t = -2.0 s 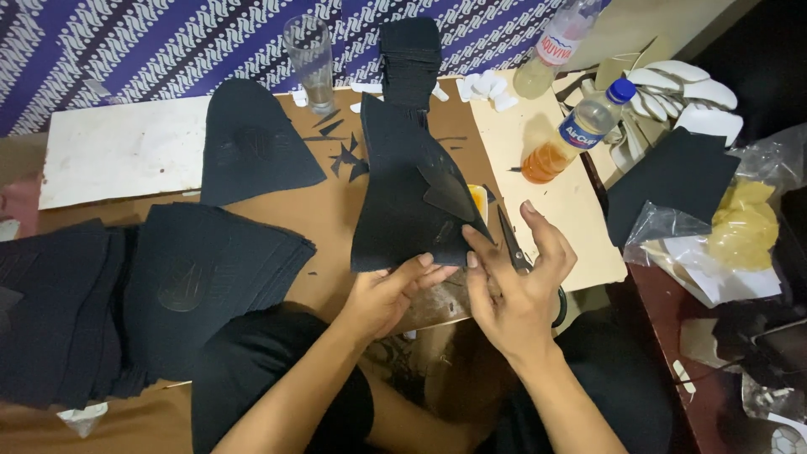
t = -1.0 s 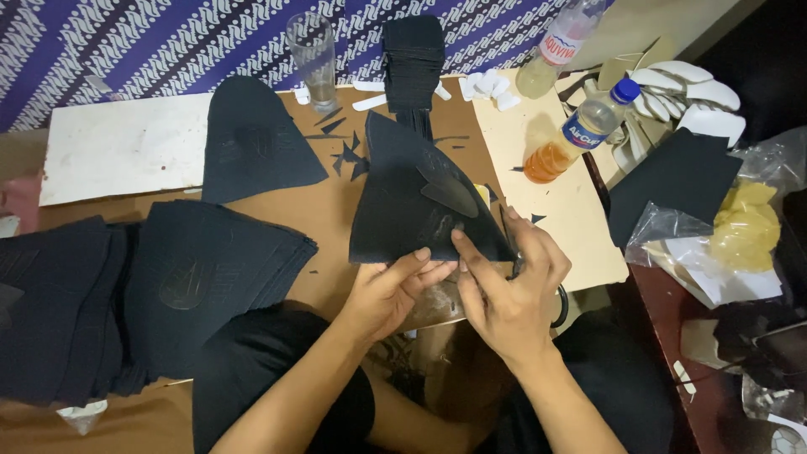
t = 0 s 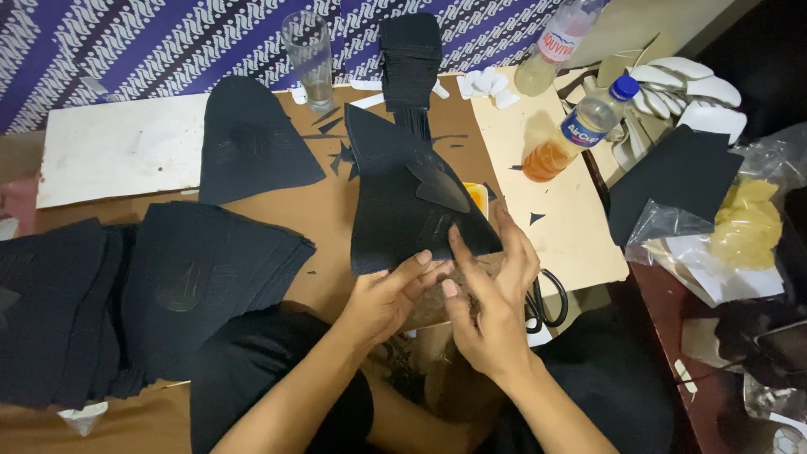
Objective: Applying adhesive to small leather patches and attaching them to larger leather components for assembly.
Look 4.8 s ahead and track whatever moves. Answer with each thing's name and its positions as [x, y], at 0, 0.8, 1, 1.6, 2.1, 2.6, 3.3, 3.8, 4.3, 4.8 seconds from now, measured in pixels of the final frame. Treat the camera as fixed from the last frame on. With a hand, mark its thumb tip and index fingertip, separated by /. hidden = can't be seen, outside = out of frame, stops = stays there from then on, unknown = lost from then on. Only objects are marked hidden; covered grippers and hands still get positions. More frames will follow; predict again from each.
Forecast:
black shoe upper panel with leaf patch: [411, 199] [362, 175] [336, 144] [375, 174] [380, 164] [448, 194] [414, 193] [414, 195] [416, 199] [416, 201]
left hand: [417, 262]/[429, 267] [374, 226]/[375, 223] [331, 208]/[330, 212] [331, 199]/[371, 181] [360, 215]/[390, 203] [425, 262]/[428, 229] [436, 262]/[431, 228] [436, 267]/[441, 257] [433, 267]/[438, 251] [426, 263]/[442, 247]
right hand: [447, 285]/[445, 231] [509, 216]/[507, 194] [475, 225]/[472, 206] [473, 240]/[480, 241] [496, 235]/[512, 244] [527, 216]/[639, 156] [467, 264]/[451, 245] [464, 264]/[448, 241] [465, 269]/[443, 248] [461, 274]/[441, 253]

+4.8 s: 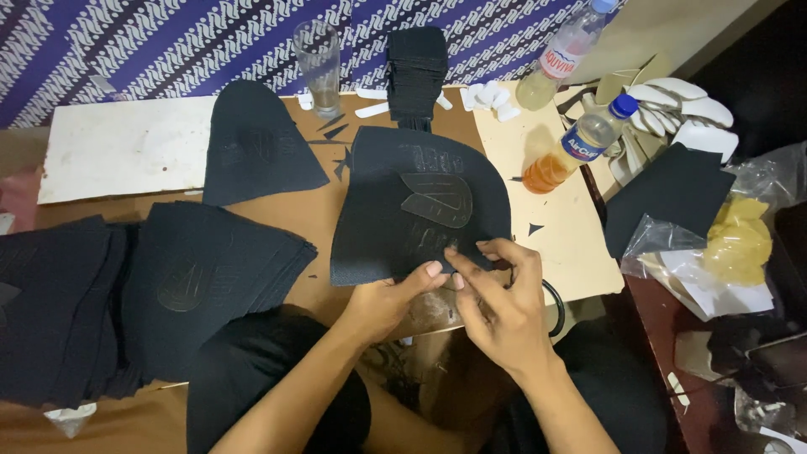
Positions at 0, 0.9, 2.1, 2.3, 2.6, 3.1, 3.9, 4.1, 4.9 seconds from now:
black shoe upper panel with leaf patch: [421, 204] [455, 229] [425, 206] [419, 209] [448, 222] [453, 237] [470, 196] [336, 131] [237, 141]
left hand: [429, 266]/[444, 251] [411, 268]/[420, 259] [415, 265]/[419, 244] [419, 267]/[417, 235] [411, 275]/[414, 239] [382, 232]/[388, 191] [441, 277]/[420, 213] [325, 207]/[276, 155] [232, 164]/[169, 174]
right hand: [464, 276]/[446, 256] [538, 244]/[615, 180] [463, 286]/[447, 280] [519, 288]/[536, 259] [545, 251]/[598, 188] [521, 265]/[587, 183] [520, 246]/[599, 189] [510, 240]/[600, 189] [504, 226]/[517, 198]

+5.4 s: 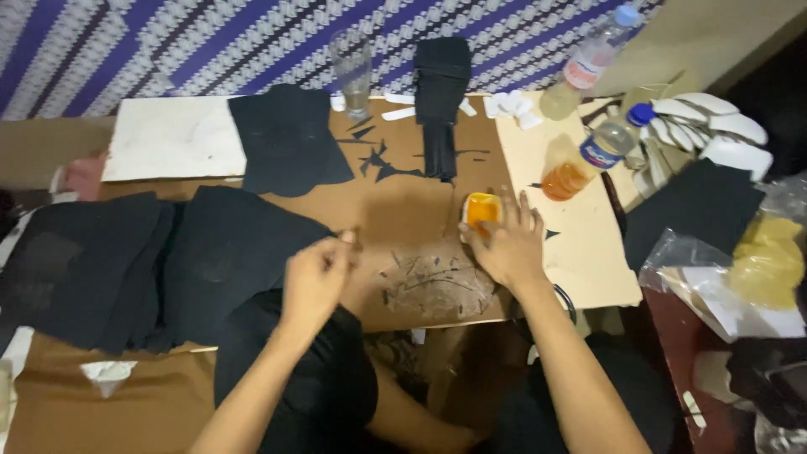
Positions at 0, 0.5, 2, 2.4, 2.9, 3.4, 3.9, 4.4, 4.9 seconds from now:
black shoe upper panel with leaf patch: [233, 259] [233, 259] [236, 262] [222, 313] [428, 265] [528, 201] [449, 175] [442, 187] [444, 189]
left hand: [349, 240]/[355, 257] [253, 248]/[202, 236] [238, 238]/[183, 222] [250, 210]/[232, 181] [424, 198]/[438, 167] [488, 232]/[491, 203] [447, 242]/[460, 231] [443, 260]/[451, 258] [443, 259]/[454, 247]
right hand: [462, 230]/[476, 224] [482, 223]/[497, 192] [488, 255]/[510, 245] [506, 252]/[538, 217] [534, 253]/[614, 185] [580, 226]/[709, 189] [498, 271]/[497, 241] [478, 264]/[475, 235] [477, 264]/[475, 234]

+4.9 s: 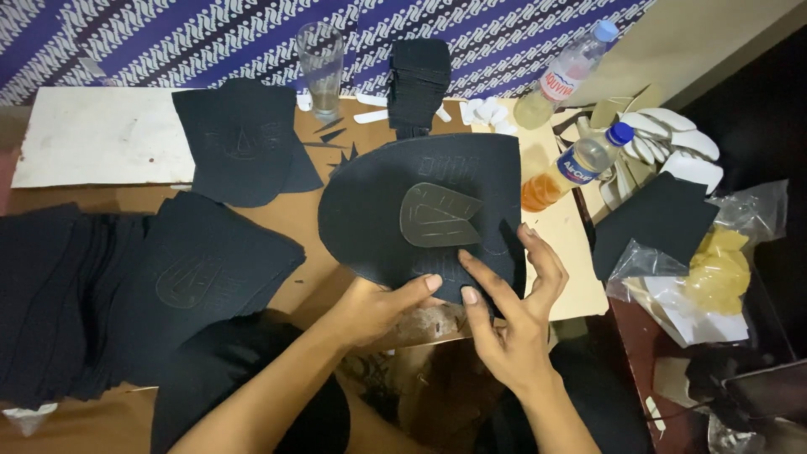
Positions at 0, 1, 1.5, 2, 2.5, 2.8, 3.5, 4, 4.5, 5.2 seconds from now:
left hand: [428, 285]/[437, 270] [423, 279]/[434, 260] [425, 281]/[437, 258] [420, 278]/[433, 253] [423, 282]/[433, 259] [423, 276]/[432, 258] [422, 274]/[428, 268] [422, 274]/[429, 251] [422, 281]/[430, 260] [418, 273]/[427, 265]
right hand: [466, 292]/[464, 260] [461, 300]/[459, 273] [460, 303]/[458, 258] [458, 312]/[456, 274] [458, 304]/[457, 259] [460, 311]/[458, 274] [459, 302]/[458, 268] [488, 331]/[500, 301] [465, 309]/[516, 249] [464, 315]/[490, 265]

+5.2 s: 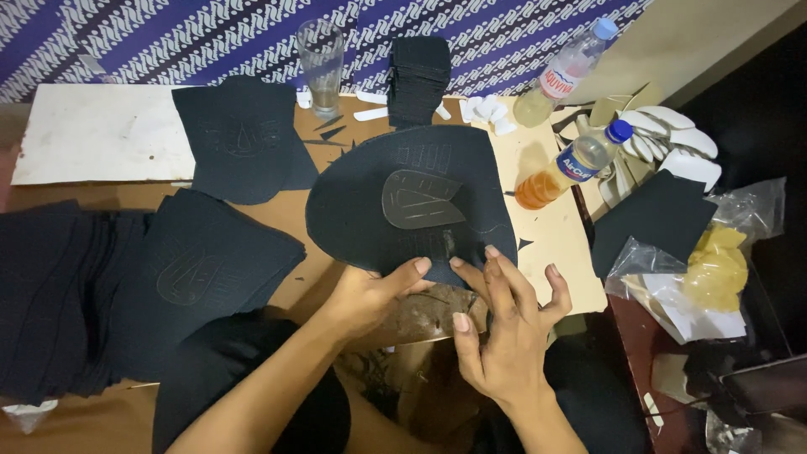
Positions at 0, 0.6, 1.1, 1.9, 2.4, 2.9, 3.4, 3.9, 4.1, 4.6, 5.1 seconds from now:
black shoe upper panel with leaf patch: [420, 203] [378, 169] [333, 143] [355, 150] [358, 152] [389, 170] [436, 225] [437, 227] [437, 228] [435, 227] [429, 216]
left hand: [417, 268]/[426, 261] [398, 237]/[405, 221] [347, 182]/[336, 158] [361, 199]/[344, 167] [355, 208]/[355, 193] [392, 233]/[381, 187] [416, 274]/[433, 255] [416, 275]/[431, 259] [416, 274]/[434, 255] [415, 271]/[430, 261] [415, 270]/[428, 252]
right hand: [463, 309]/[488, 259] [541, 258]/[586, 214] [477, 253]/[475, 210] [462, 243]/[466, 205] [473, 262]/[477, 219] [494, 272]/[504, 229] [489, 300]/[513, 234] [480, 297]/[499, 233] [479, 296]/[496, 233] [474, 301]/[482, 249] [483, 301]/[499, 249]

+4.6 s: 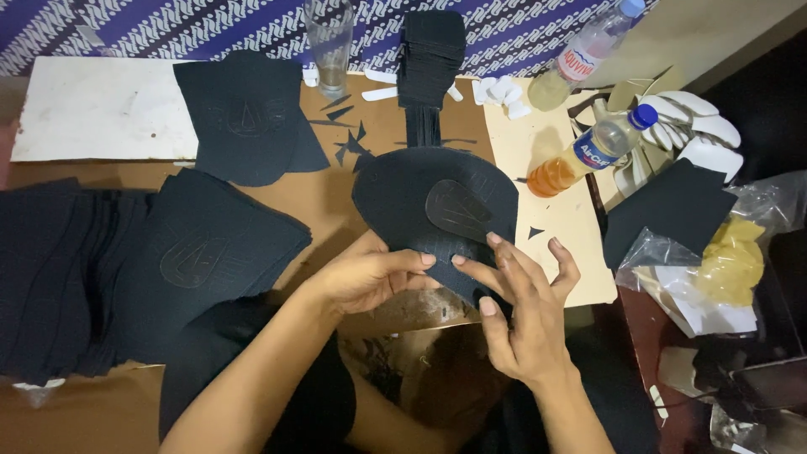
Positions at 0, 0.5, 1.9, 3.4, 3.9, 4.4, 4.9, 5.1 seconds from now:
black shoe upper panel with leaf patch: [446, 217] [440, 206] [428, 189] [426, 187] [428, 189] [428, 186] [426, 181] [423, 178]
left hand: [424, 262]/[440, 252] [424, 261]/[438, 242] [429, 256]/[440, 229] [428, 254]/[435, 247] [427, 259]/[435, 251] [423, 254]/[432, 252] [418, 246]/[402, 276] [413, 245]/[418, 248]
right hand: [486, 295]/[497, 243] [496, 296]/[516, 243] [458, 286]/[461, 227] [457, 283]/[462, 232] [464, 282]/[457, 231] [464, 294]/[455, 245] [547, 316]/[549, 272] [557, 310]/[581, 258]

